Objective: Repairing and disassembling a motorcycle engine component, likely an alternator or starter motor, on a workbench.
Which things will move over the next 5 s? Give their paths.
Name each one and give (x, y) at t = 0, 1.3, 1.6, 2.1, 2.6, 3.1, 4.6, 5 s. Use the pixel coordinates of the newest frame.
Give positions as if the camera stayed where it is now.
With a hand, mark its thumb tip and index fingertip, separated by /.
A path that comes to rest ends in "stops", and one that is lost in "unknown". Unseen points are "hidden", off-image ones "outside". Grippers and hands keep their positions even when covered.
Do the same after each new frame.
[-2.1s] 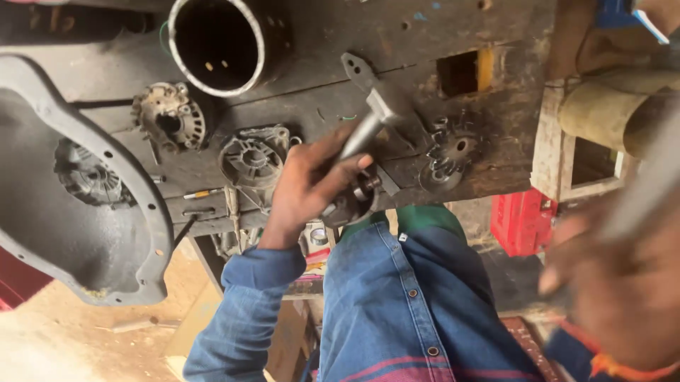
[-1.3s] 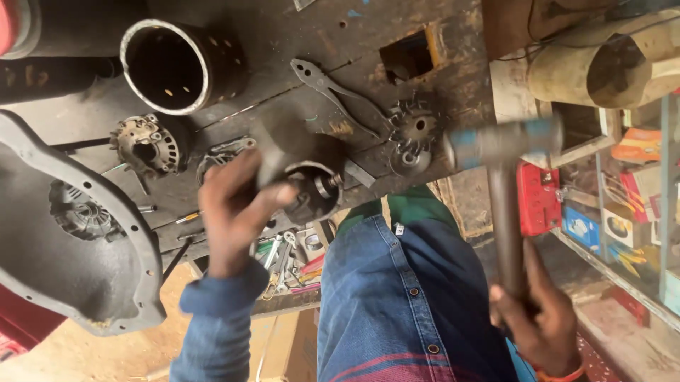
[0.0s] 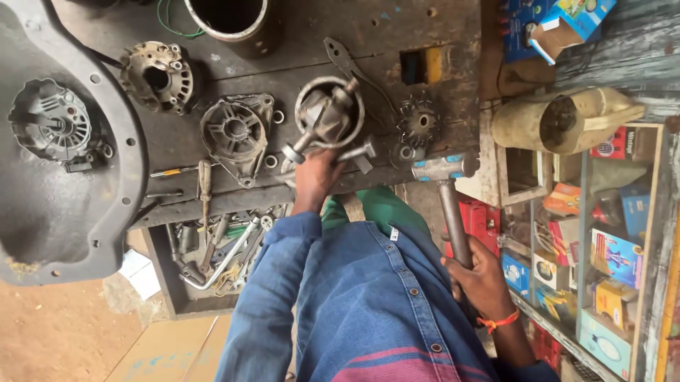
steel hammer with blue-marked head: (450, 210) (462, 138) (470, 134) (491, 125) (510, 116) hidden (394, 162) (430, 190)
steel chisel with flat head: (346, 157) (286, 18) (297, 26) (300, 24) (304, 29) (313, 41) (233, 307) (240, 276)
alternator rotor with shaft: (323, 117) (323, 117) (323, 117) (323, 117) (323, 117) (323, 117) (262, 290) (268, 284)
left hand: (342, 164)/(336, 154) (307, 12)/(307, 32) (314, 21)/(310, 40) (309, 25)/(298, 32) (325, 27)/(320, 38) (327, 44)/(316, 58) (244, 282)/(231, 287) (249, 272)/(242, 279)
right hand: (441, 263)/(444, 243) (482, 206)/(494, 156) unknown

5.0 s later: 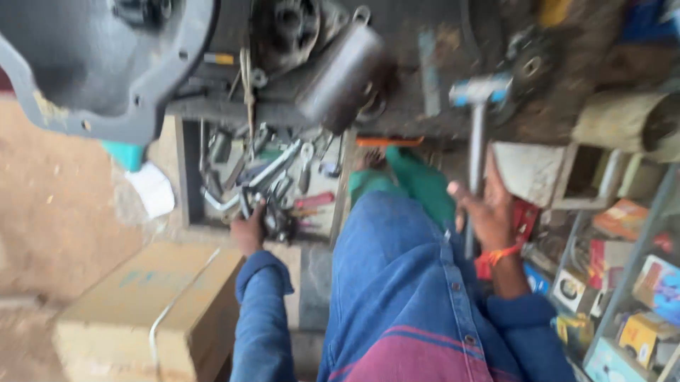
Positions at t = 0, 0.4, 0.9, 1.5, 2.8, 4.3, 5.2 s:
steel hammer with blue-marked head: (478, 143) (440, 68) outside outside outside outside outside
steel chisel with flat head: (248, 206) (254, 215) hidden hidden (331, 34) (279, 44) outside
alternator rotor with shaft: (276, 220) (291, 231) (285, 238) (292, 220) (528, 44) (391, 50) (391, 50)
short steel cylinder sleeve: (340, 76) (340, 76) (340, 76) (335, 89) (391, 55) stops
left hand: (259, 202)/(249, 210) (276, 219)/(265, 219) (293, 255)/(275, 243) (296, 228)/(276, 219) (369, 7)/(348, 9) (231, 9)/outside outside
right hand: (453, 185)/(492, 139) (432, 144)/(453, 72) (347, 69)/(339, 23) (327, 78)/(303, 67) (519, 64)/outside (429, 61)/outside (465, 61)/(460, 41)

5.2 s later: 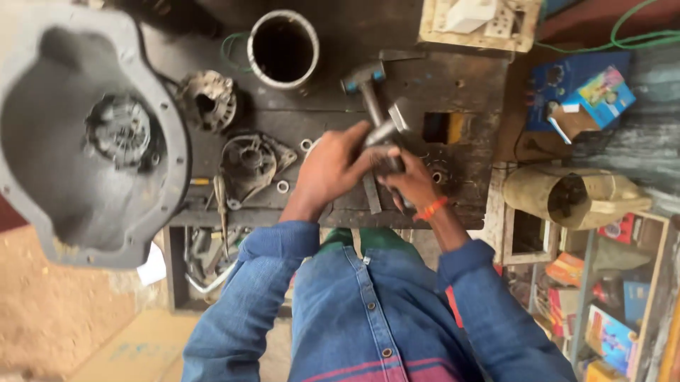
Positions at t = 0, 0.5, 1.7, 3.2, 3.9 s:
steel hammer with blue-marked head: (374, 109) (560, 123) (479, 162) (377, 96) (381, 130)
steel chisel with flat head: (372, 137) (378, 138) (368, 140) (246, 248) (311, 279)
alternator rotor with shaft: (331, 163) (331, 163) (331, 163) (331, 163) (334, 192)
left hand: (384, 139)/(370, 132) (395, 150)/(368, 153) (363, 154)/(357, 148) (257, 234)/(251, 236) (299, 249)/(298, 252)
right hand: (382, 177)/(380, 161) (522, 203)/(536, 168) (555, 257)/(562, 195) (401, 148)/(404, 129) (330, 244)/(334, 184)

